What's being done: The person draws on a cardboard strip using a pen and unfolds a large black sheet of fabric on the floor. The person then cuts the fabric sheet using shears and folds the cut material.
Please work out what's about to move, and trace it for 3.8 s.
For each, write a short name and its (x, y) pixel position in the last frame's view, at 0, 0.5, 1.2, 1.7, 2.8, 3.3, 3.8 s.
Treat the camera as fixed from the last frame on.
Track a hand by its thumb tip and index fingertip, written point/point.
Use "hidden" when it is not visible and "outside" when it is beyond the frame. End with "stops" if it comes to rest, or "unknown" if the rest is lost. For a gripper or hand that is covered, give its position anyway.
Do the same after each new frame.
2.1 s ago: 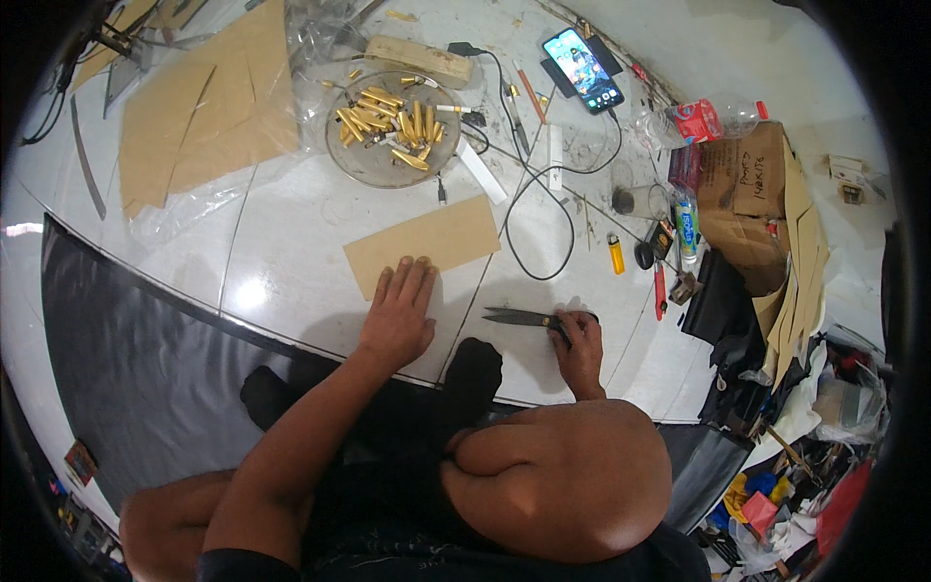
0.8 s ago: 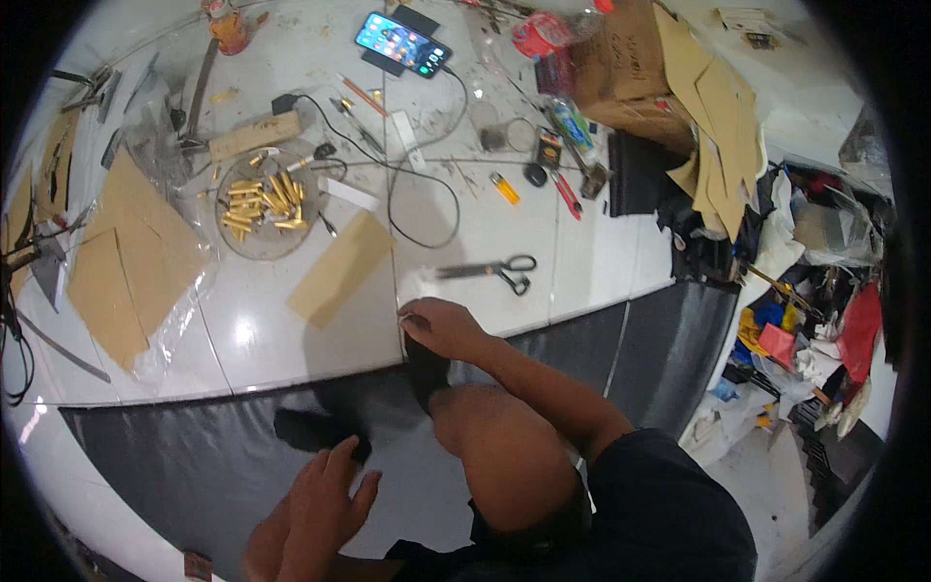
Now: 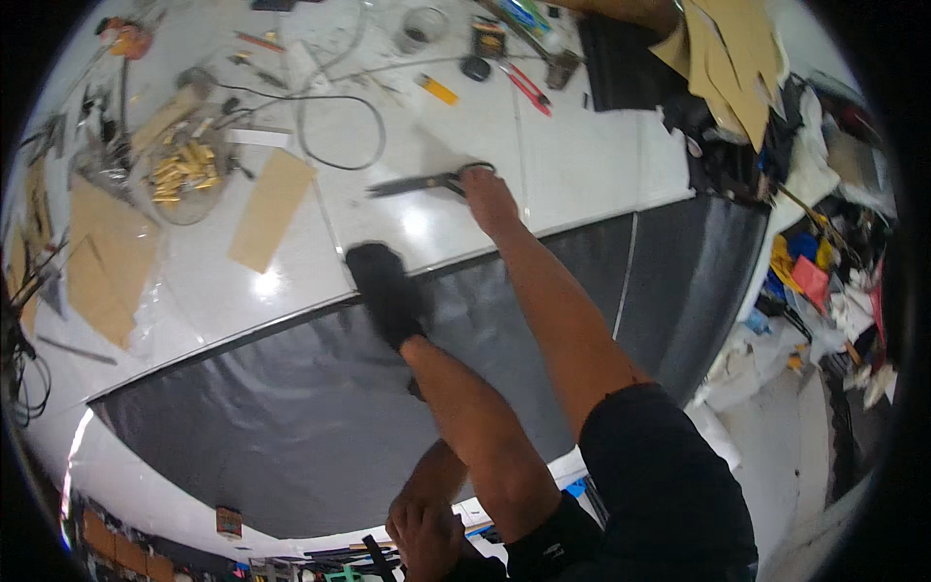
black-handled shears: (433, 180) (559, 384) (582, 493) (548, 523) (609, 466) (533, 244) (467, 149)
left hand: (452, 529)/(434, 506) (450, 516)/(439, 503) (419, 568)/(404, 562) (530, 577)/(526, 572) (520, 552)/(511, 546) (648, 488)/(645, 466) (662, 498)/(653, 472)
right hand: (472, 191)/(470, 180) (528, 393)/(536, 388) (559, 497)/(559, 492) (529, 524)/(524, 524) (599, 456)/(602, 445) (516, 269)/(523, 252) (471, 195)/(467, 176)

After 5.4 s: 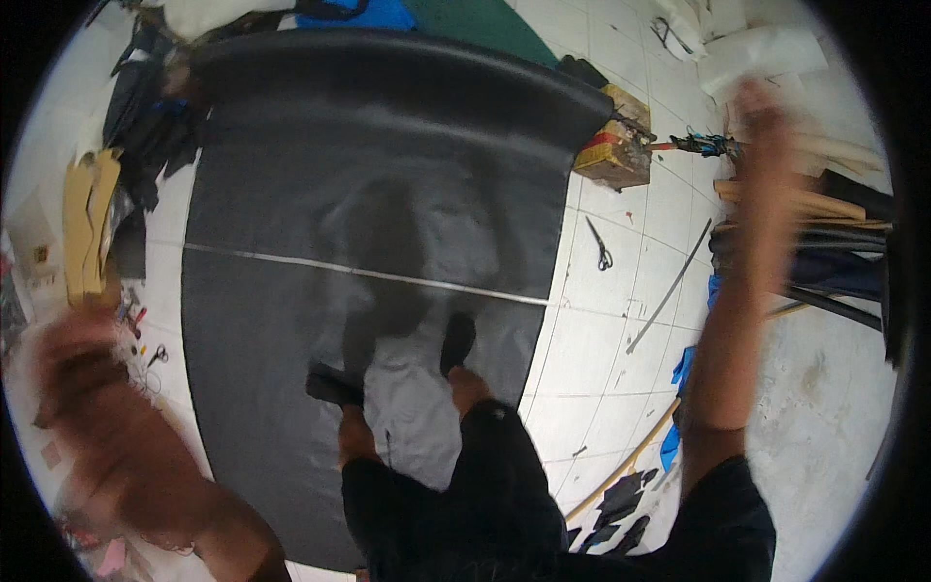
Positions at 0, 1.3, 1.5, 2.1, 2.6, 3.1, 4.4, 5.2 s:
black fabric offcut: (381, 182) (449, 188) (450, 192) (326, 261) (294, 458) (291, 534) (354, 581) outside
left hand: (198, 390)/(166, 312) (342, 220)/(361, 229) (281, 205)/(286, 206) (263, 354)/(265, 351) (278, 508)/(277, 495) (292, 560)/(291, 551) outside/(289, 576) unknown
right hand: (691, 154)/(687, 139) (528, 250)/(531, 243) (535, 286)/(548, 277) (537, 403)/(557, 392) (500, 524)/(517, 512) (452, 581)/(470, 574) outside outside

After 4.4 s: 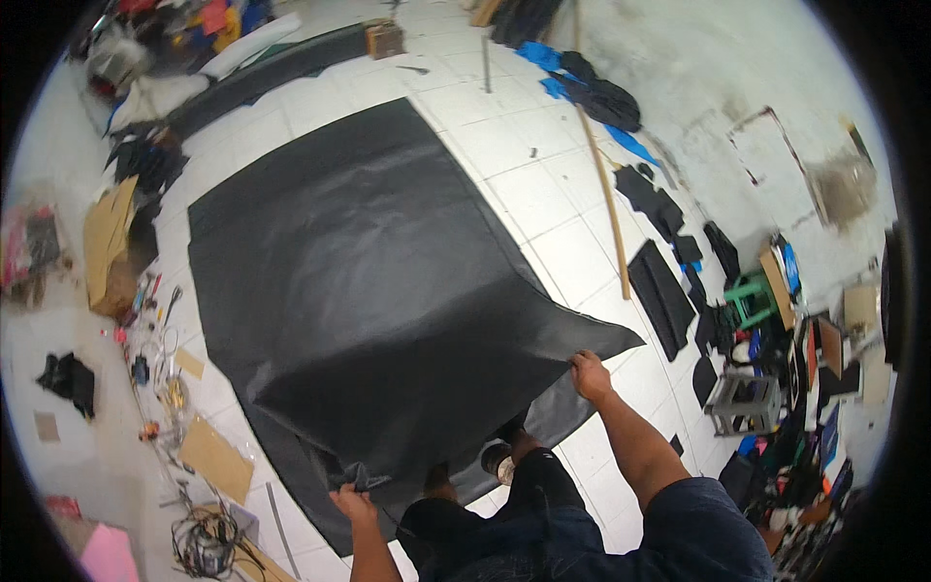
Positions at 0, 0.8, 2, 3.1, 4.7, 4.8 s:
black fabric offcut: (400, 342) (673, 239) (776, 144) (752, 175) hidden hidden
right hand: (578, 363)/(575, 356) (656, 247)/(660, 244) (746, 187)/(743, 187) (807, 194)/(809, 188) (504, 26)/(504, 28) (470, 31)/(470, 33)

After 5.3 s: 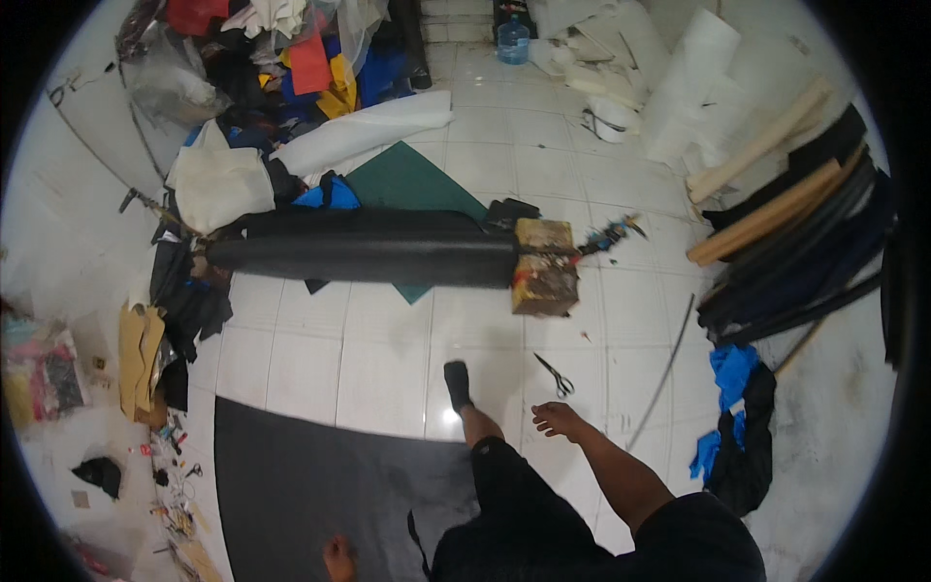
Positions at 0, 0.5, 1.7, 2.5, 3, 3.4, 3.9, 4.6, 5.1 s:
black fabric roll and its sheet: (364, 253) (364, 253) (386, 275) (367, 260) (358, 269) (357, 256) (345, 259) (410, 278) (366, 319)
left hand: (344, 538)/(345, 539) (372, 405)/(374, 412) (358, 262)/(366, 263) (356, 288)/(381, 282) (297, 269)/(316, 261) (299, 229)/(320, 220) (337, 322)/(359, 344) (330, 180)/(349, 189) (223, 315)/(234, 310)
right hand: (535, 406)/(535, 412) (502, 280)/(487, 297) (457, 289)/(448, 300) (490, 274)/(478, 278) (396, 331)/(379, 341) (360, 325)/(345, 323) (409, 278)/(401, 274) (407, 301)/(390, 311) (425, 395)/(425, 413)

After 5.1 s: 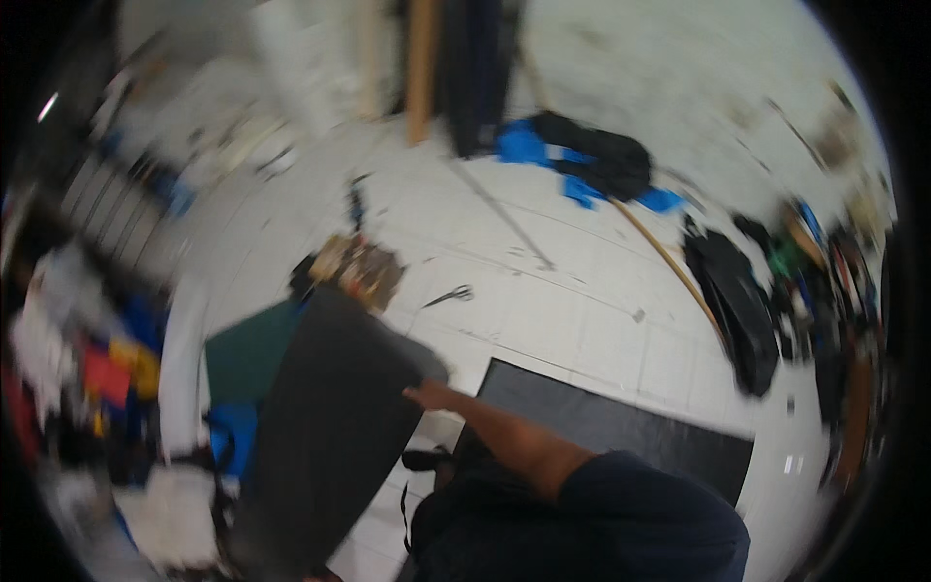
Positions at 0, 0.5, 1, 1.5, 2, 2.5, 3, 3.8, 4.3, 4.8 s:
black fabric roll and its sheet: (332, 429) (372, 488) (451, 553) (560, 573) outside outside (723, 575) (781, 563) (768, 515) (719, 512)
left hand: (288, 547)/(288, 537) outside outside outside outside outside outside outside (763, 570)/(756, 571) (722, 548)/(721, 547)
right hand: (402, 392)/(421, 400) (508, 423)/(514, 415) (599, 423)/(600, 409) (662, 414)/(663, 402) (713, 446)/(712, 429) (752, 454)/(752, 447) (772, 478)/(768, 471) (825, 481)/(819, 476) (797, 467)/(792, 468) (752, 454)/(751, 453)

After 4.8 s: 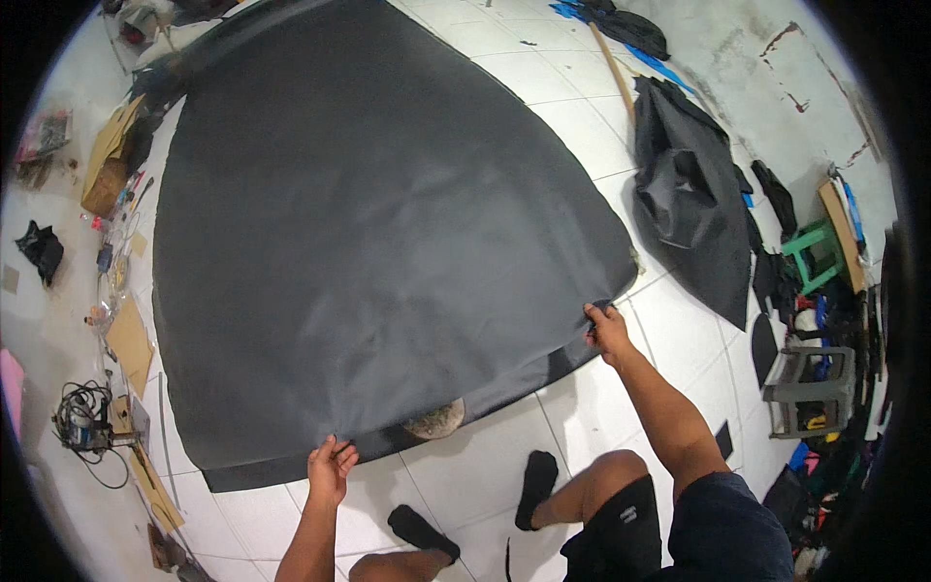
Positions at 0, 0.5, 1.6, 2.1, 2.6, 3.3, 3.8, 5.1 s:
black fabric roll and its sheet: (386, 240) (377, 263) (337, 257) (370, 284) (406, 298) (435, 264) (447, 270) (305, 344)
round rusty red metal weight: (435, 419) (435, 419) (434, 406) (457, 452) (484, 485) stops
left hand: (328, 438)/(336, 443) (278, 445)/(286, 439) (319, 423)/(334, 427) (323, 427)/(331, 431) (317, 432)/(323, 436) (314, 443)/(324, 446) (317, 444)/(324, 451) (412, 428)/(429, 417)
right hand: (588, 309)/(589, 316) (576, 313)/(586, 314) (433, 416)/(432, 395) (460, 465)/(454, 450) (487, 433)/(490, 420) (606, 311)/(609, 305) (621, 337)/(623, 326) (421, 442)/(418, 434)

